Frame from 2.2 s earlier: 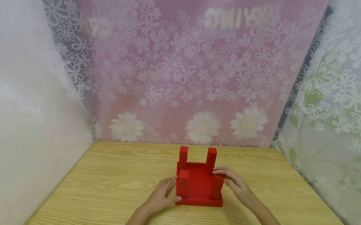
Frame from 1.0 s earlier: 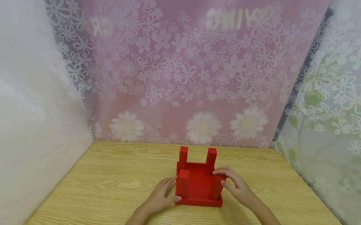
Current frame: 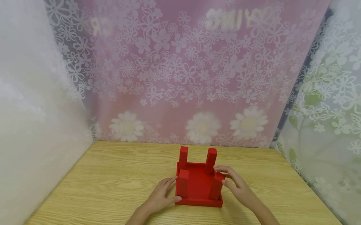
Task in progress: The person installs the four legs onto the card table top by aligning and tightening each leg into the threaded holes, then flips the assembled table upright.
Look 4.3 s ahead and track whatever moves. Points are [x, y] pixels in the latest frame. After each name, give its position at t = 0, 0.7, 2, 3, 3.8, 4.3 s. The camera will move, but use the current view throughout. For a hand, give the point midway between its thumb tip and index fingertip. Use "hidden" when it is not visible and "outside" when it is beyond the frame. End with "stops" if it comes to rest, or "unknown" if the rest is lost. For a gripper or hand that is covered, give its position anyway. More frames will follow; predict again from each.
right hand: [221, 173] [220, 176] [218, 176] [218, 175] [219, 180] [214, 190]

